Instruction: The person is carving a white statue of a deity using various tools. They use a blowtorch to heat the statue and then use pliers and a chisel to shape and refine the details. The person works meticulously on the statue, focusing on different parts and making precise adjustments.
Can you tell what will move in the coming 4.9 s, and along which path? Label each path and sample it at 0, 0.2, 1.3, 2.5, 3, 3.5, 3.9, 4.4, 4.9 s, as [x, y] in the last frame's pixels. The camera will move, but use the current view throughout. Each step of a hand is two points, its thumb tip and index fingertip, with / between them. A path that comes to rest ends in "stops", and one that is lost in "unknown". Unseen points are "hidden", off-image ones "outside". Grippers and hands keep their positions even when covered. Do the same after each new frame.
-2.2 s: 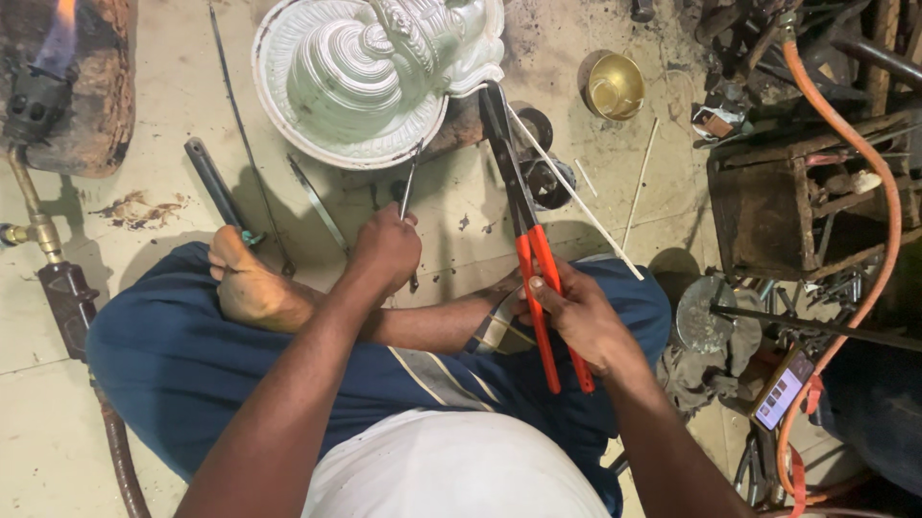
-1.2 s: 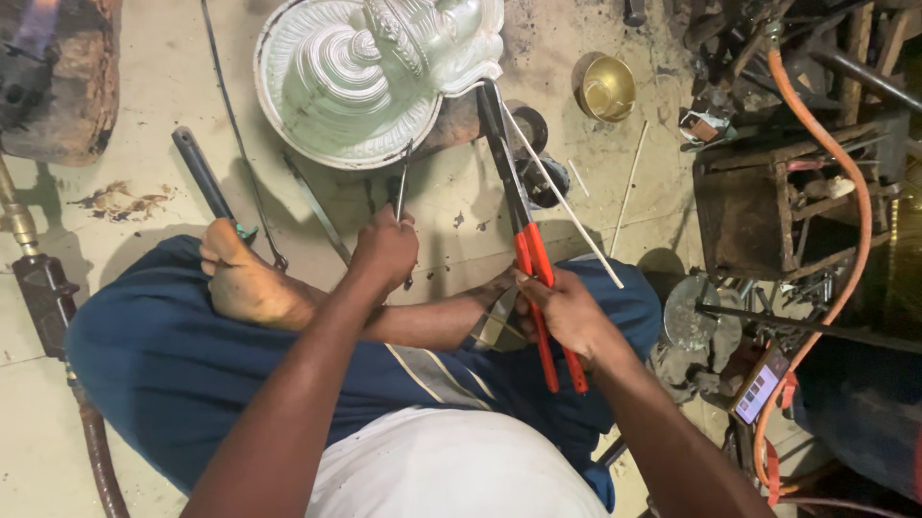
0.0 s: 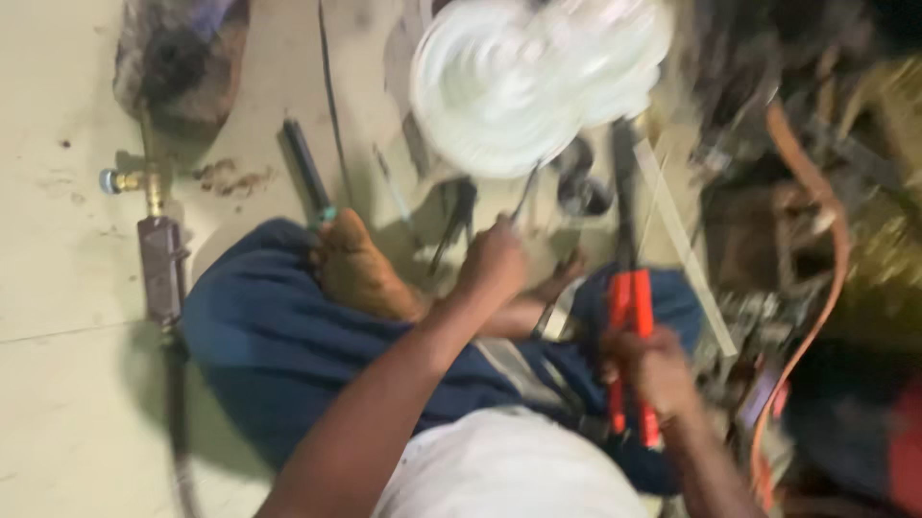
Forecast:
silver-white deity statue: [536, 75] [568, 108] [651, 239] [669, 249] [685, 251] stops
red-handled metal snips: [630, 282] [617, 350] [637, 415] [652, 410] [660, 410] [662, 404] [666, 404] [665, 395] [659, 390]
slim steel tongs: [521, 204] [530, 239] [592, 297] [607, 309] [559, 294] [582, 298] stops
long thin silver strip: [686, 248] [696, 324] [709, 418] [750, 405] [764, 399] stops
left hand: [512, 240]/[509, 227] [515, 277]/[507, 263] [577, 312]/[560, 309] [589, 322]/[578, 320] [543, 320]/[533, 300] [678, 486]/[622, 430] [664, 503]/[613, 413] [655, 483]/[631, 407] [632, 470]/[626, 416]
right hand: [607, 340]/[603, 339] [587, 400]/[577, 412] [611, 430]/[606, 446] [629, 418]/[621, 435] [638, 413]/[629, 427] [642, 405]/[631, 423] [639, 409]/[626, 426] [663, 406]/[629, 428] outside

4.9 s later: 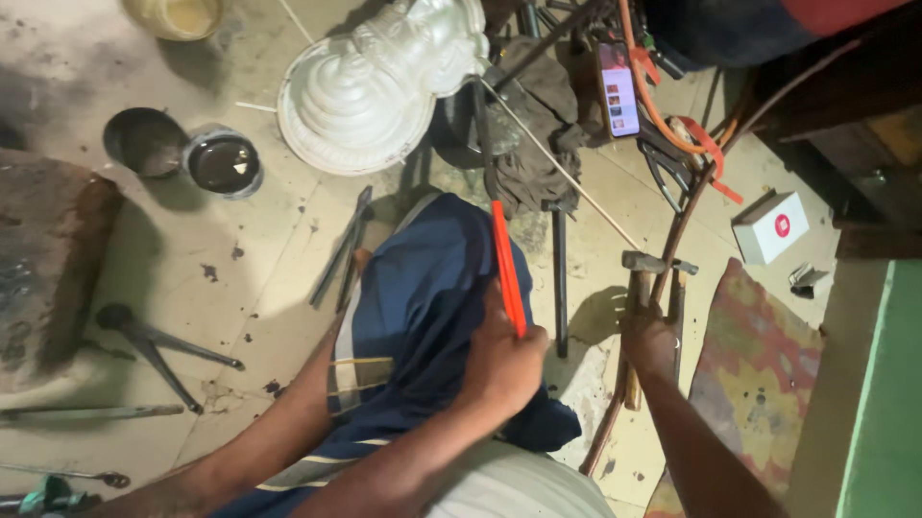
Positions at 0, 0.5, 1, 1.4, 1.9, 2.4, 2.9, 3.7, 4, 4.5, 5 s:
red-handled metal snips: [500, 227] [483, 226] [521, 208] [522, 199] [520, 199] [520, 196] [525, 194] stops
wooden-handled hammer: [638, 309] [629, 318] [664, 297] [686, 299] [582, 155] [521, 111] [510, 112] [593, 31] [527, 95] [539, 107] [534, 118]
left hand: [532, 328]/[498, 276] [515, 339]/[491, 279] [561, 304]/[517, 253] [562, 296]/[510, 252] [560, 297]/[519, 256] [562, 293]/[520, 253] [561, 291]/[517, 247] [565, 285]/[524, 245] stops
right hand: [616, 308]/[651, 294] [625, 314]/[644, 300] [656, 333]/[652, 306] [678, 323]/[689, 283] [588, 202]/[613, 138] [531, 109]/[533, 75] [518, 116]/[522, 79] [587, 74]/[605, 39] [543, 123]/[551, 85] [549, 127]/[558, 91] [549, 121]/[558, 103]

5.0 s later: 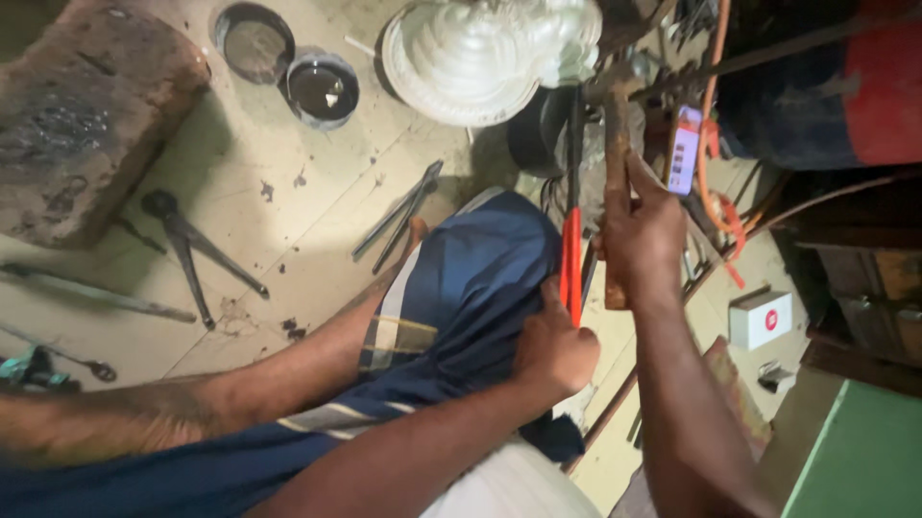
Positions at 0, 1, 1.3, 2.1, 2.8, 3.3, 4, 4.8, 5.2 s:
red-handled metal snips: [572, 227] [574, 223] [573, 222] [584, 220] [589, 239] [597, 225] [553, 277] [608, 276] [602, 273]
slim steel tongs: [402, 214] [402, 214] [402, 214] [402, 214] [402, 214] [402, 214] [421, 187] [405, 166] [409, 157]
wooden-handled hammer: [617, 165] [577, 421] hidden hidden hidden hidden hidden hidden hidden
left hand: [581, 329]/[553, 274] [599, 299]/[558, 250] [592, 290]/[551, 262] [578, 287]/[610, 302] [606, 341]/[577, 291] [386, 226]/[399, 207] [418, 221]/[399, 198] [402, 197]/[412, 186] [406, 186]/[409, 185]
right hand: [624, 172]/[633, 157] [569, 378]/[561, 367] [604, 339]/[608, 324] [578, 307]/[584, 324] [586, 318]/[582, 293] [614, 280]/[598, 275] [570, 373]/[549, 340] [624, 371]/[599, 344] [617, 367]/[589, 358]

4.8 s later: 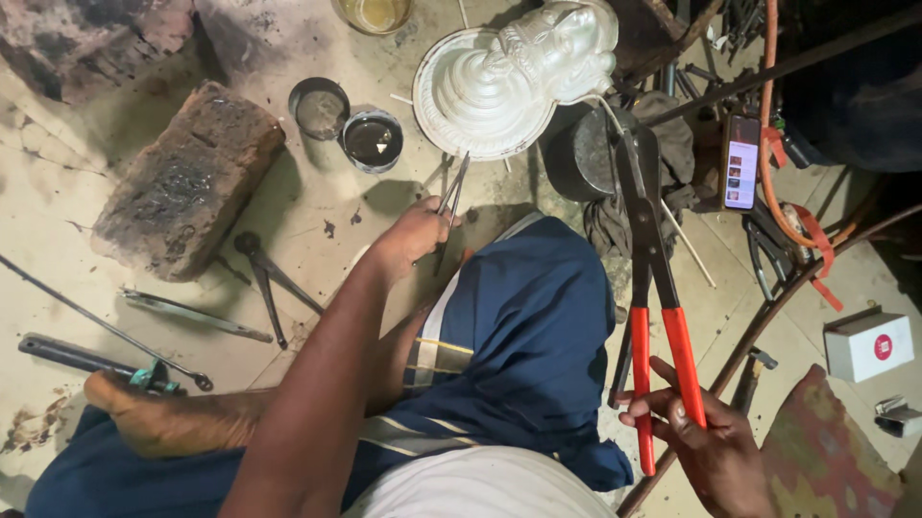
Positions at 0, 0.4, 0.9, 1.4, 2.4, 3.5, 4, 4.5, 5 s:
silver-white deity statue: [511, 79] [511, 79] [501, 86] [497, 107] [504, 129] [503, 135] [500, 136] [503, 135] [509, 134]
red-handled metal snips: [655, 299] [647, 297] [638, 275] [635, 270] [653, 264] [651, 263] [650, 263] [648, 264] [643, 266]
slim steel tongs: [449, 201] [454, 193] [459, 197] [457, 222] [463, 240] [471, 241] [471, 241] [473, 242] [424, 265]
long thin silver strip: [667, 209] [667, 209] [667, 209] [695, 165] [727, 167] [726, 164] [719, 161] [720, 170] [750, 186]
left hand: [447, 230]/[456, 220] [452, 220]/[454, 219] [463, 221]/[447, 211] [457, 233]/[449, 234] [466, 252]/[453, 262] [468, 257]/[458, 259] [468, 257]/[462, 254] [457, 264]/[451, 250] [398, 285]/[393, 267]
right hand: [676, 400]/[650, 371] [668, 395]/[638, 386] [647, 354]/[639, 335] [645, 344]/[637, 333] [670, 339]/[661, 342] [667, 335]/[661, 327] [664, 337]/[658, 340] [648, 339]/[647, 331] [642, 337]/[644, 315]

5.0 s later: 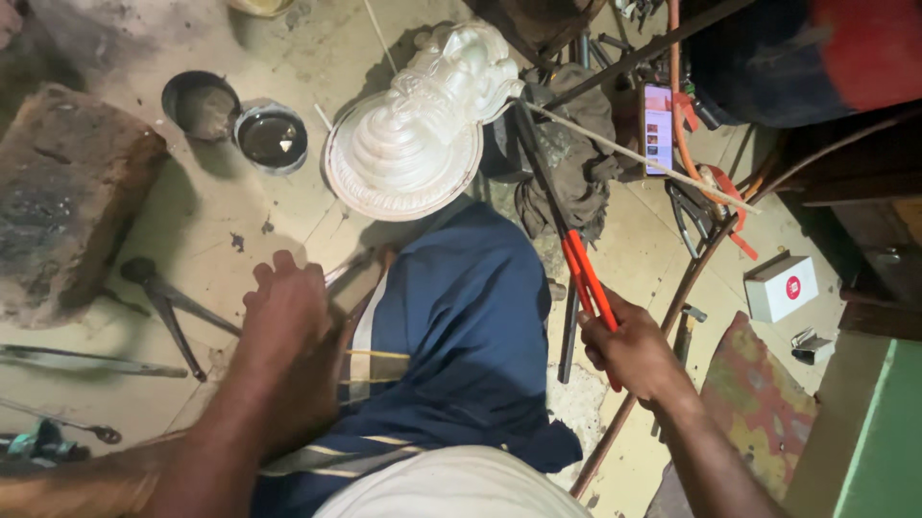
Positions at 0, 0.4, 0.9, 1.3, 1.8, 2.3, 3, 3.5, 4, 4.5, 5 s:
red-handled metal snips: [572, 245] [572, 246] [567, 253] [565, 249] [561, 246] [561, 243] [561, 242] [562, 239] [557, 248] [613, 274] [681, 289]
slim steel tongs: [350, 269] [328, 289] stops
wooden-handled hammer: hidden hidden hidden hidden [590, 193] [586, 98] [568, 121] [628, 83] [651, 328] [625, 343] [625, 343]
left hand: [325, 293]/[318, 274] [615, 267]/[538, 245] [587, 281]/[559, 270] [583, 280]/[556, 268] [586, 278]/[553, 262] [588, 279]/[556, 264] [583, 270]/[554, 255] [582, 272]/[558, 259] [580, 287]/[569, 266] [633, 323]/[616, 296] [684, 377]/[649, 311]
right hand: [577, 316]/[578, 292] [582, 328]/[583, 294] [608, 349]/[603, 308] [555, 320]/[550, 310] [598, 215]/[611, 168] [593, 119]/[604, 70] [576, 126]/[578, 81] [630, 119]/[656, 64] [652, 277]/[641, 282] [633, 319]/[642, 306] [628, 372]/[640, 334]

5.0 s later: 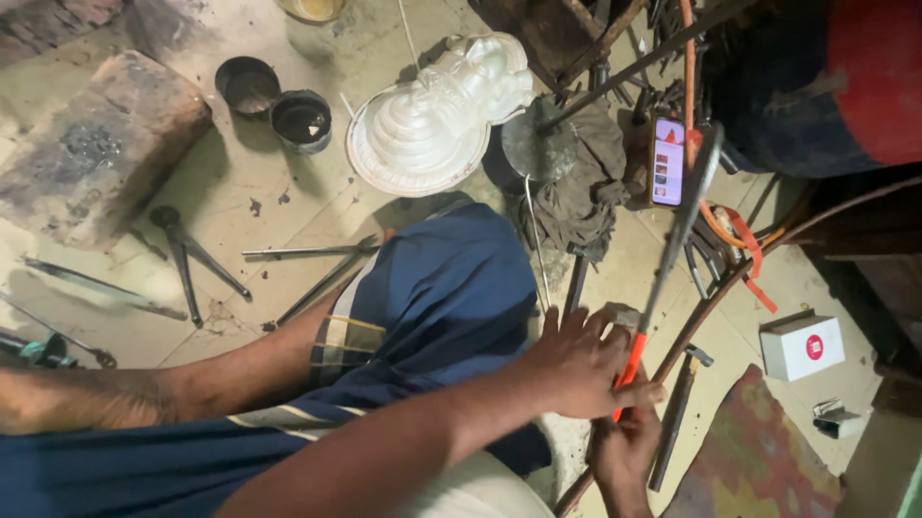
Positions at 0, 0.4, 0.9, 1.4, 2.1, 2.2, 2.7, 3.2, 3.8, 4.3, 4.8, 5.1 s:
silver-white deity statue: [436, 117] [436, 117] [436, 117] [436, 117] [436, 117] [436, 117] [436, 117] [436, 117] [436, 117] [432, 112] [460, 90] [370, 48]
red-handled metal snips: [655, 299] [674, 372] [642, 349] stops
slim steel tongs: [320, 266] [320, 266] [320, 266] [290, 258] [282, 223] [277, 215] [466, 193] [525, 273] [533, 208] [510, 173] [529, 169] [465, 167]
black iron pincers: [190, 256] [190, 256] [190, 256] [190, 256] [185, 237] [194, 242] [268, 243] [357, 225] [363, 209] [366, 210] [372, 185] [238, 182]
left hand: [655, 396]/[627, 326] [319, 292]/[328, 271] [125, 280]/[107, 265] [201, 272]/[171, 253] [208, 252]/[169, 234] [213, 261]/[181, 247] [284, 256]/[290, 250] [365, 244]/[370, 250] [376, 219]/[368, 238] [376, 224]/[369, 236] [386, 199]/[381, 197] [266, 202]/[271, 200]
right hand: [611, 400]/[628, 362] [681, 414]/[703, 387] [671, 343]/[694, 324] [301, 234]/[338, 211] [283, 258]/[315, 215] [278, 243]/[306, 209] [463, 227]/[455, 203] [522, 292]/[515, 270] [529, 225]/[529, 210] [514, 196]/[512, 185] [535, 204]/[530, 199] [470, 212]/[468, 202]

